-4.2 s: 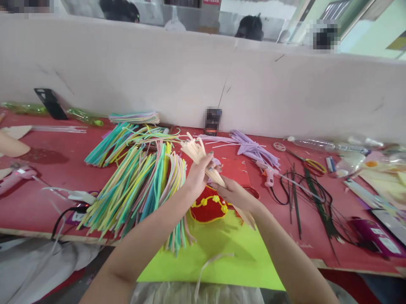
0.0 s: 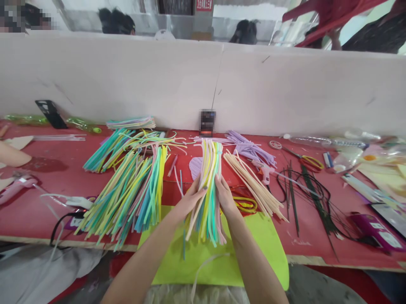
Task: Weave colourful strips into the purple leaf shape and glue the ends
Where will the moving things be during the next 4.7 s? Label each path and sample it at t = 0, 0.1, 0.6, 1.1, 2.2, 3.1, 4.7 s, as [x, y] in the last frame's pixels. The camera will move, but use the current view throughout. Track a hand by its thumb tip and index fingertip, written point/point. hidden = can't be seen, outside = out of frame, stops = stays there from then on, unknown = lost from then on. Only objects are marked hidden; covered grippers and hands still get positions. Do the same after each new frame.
bundle of mixed pastel pipe cleaners: [208, 189] [209, 186] [208, 191] [199, 188] [195, 185] [186, 187] hidden
left hand: [206, 188]/[202, 173] [209, 187]/[204, 170] [210, 191]/[205, 175] [210, 192]/[201, 177] [201, 185]/[200, 176] [192, 184]/[196, 176] unknown
right hand: [217, 176]/[211, 170] [217, 174]/[211, 169] [219, 177]/[212, 172] [213, 183]/[209, 190] [224, 184]/[220, 184] [197, 190]/[197, 189] [226, 190]/[227, 194]

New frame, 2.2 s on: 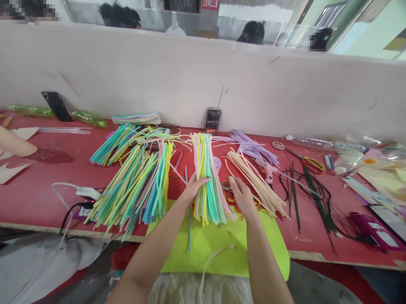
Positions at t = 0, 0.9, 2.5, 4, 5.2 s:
bundle of mixed pastel pipe cleaners: [206, 178] [200, 179] hidden [196, 176] [195, 174]
right hand: [232, 180]/[226, 180] [206, 185]/[205, 184] [233, 185]/[233, 189] [206, 184]/[207, 184] [204, 186]/[203, 184]

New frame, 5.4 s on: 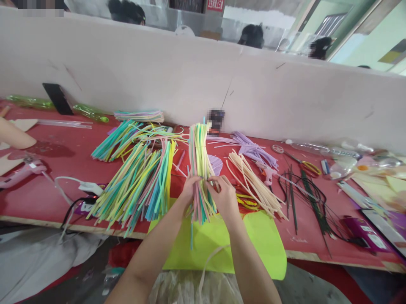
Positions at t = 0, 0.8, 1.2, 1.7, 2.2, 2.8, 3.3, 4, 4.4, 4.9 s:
single peach pipe cleaner: hidden [210, 169] [216, 172] [248, 186] hidden hidden hidden hidden hidden hidden
left hand: [201, 178]/[200, 173] [205, 178]/[203, 171] [197, 173]/[195, 170] [196, 175]/[202, 172] [198, 171]/[210, 171] [207, 177]/[202, 169] stops
right hand: [208, 183]/[207, 182] [211, 179]/[211, 176] [229, 186]/[224, 191] [260, 190]/[257, 191] [212, 185]/[208, 185] [216, 182]/[215, 179] [216, 181]/[214, 181] [216, 181]/[218, 183] [220, 180]/[219, 179] [217, 181]/[216, 183]

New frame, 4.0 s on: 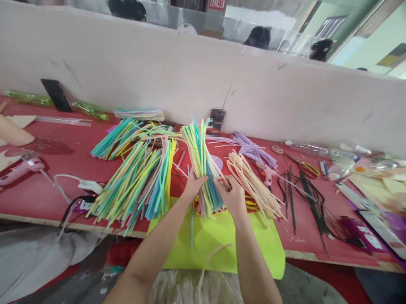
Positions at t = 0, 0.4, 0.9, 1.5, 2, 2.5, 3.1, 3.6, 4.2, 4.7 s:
bundle of mixed pastel pipe cleaners: [202, 171] [203, 170] [204, 171] [203, 171] [194, 168] [199, 171] [212, 184] [211, 184] [213, 184] [215, 184]
few peach pipe cleaners: [218, 171] [219, 172] [218, 174] [223, 167] [223, 171] [245, 177] hidden hidden hidden hidden
left hand: [208, 177]/[202, 166] [208, 177]/[202, 166] [209, 178]/[203, 166] [205, 178]/[202, 171] [197, 171]/[193, 165] [200, 175]/[199, 169] [206, 187]/[215, 186] stops
right hand: [217, 181]/[219, 182] [221, 180]/[220, 179] [218, 181]/[217, 182] [230, 177]/[229, 189] [237, 189]/[232, 194] [247, 184]/[248, 182] [229, 159]/[226, 158] [227, 158]/[227, 160] [230, 160]/[233, 163] [250, 154]/[249, 154]

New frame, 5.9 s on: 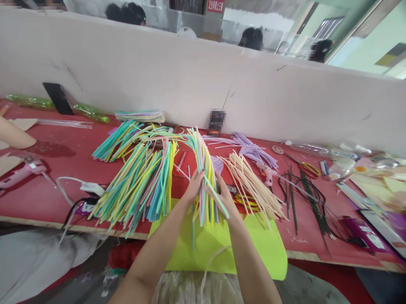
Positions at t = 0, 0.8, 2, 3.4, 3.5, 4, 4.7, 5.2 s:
left hand: [206, 172]/[207, 168] [203, 170]/[204, 172] [207, 175]/[206, 173] [211, 180]/[209, 171] [210, 179]/[208, 170] [212, 178]/[208, 169] [209, 178]/[208, 171] [208, 182]/[209, 173]
right hand: [206, 188]/[212, 170] [220, 182]/[221, 170] [230, 181]/[219, 177] [220, 184]/[222, 170] [222, 183]/[222, 171] [217, 185]/[221, 171] [222, 183]/[221, 171] [218, 186]/[218, 173]

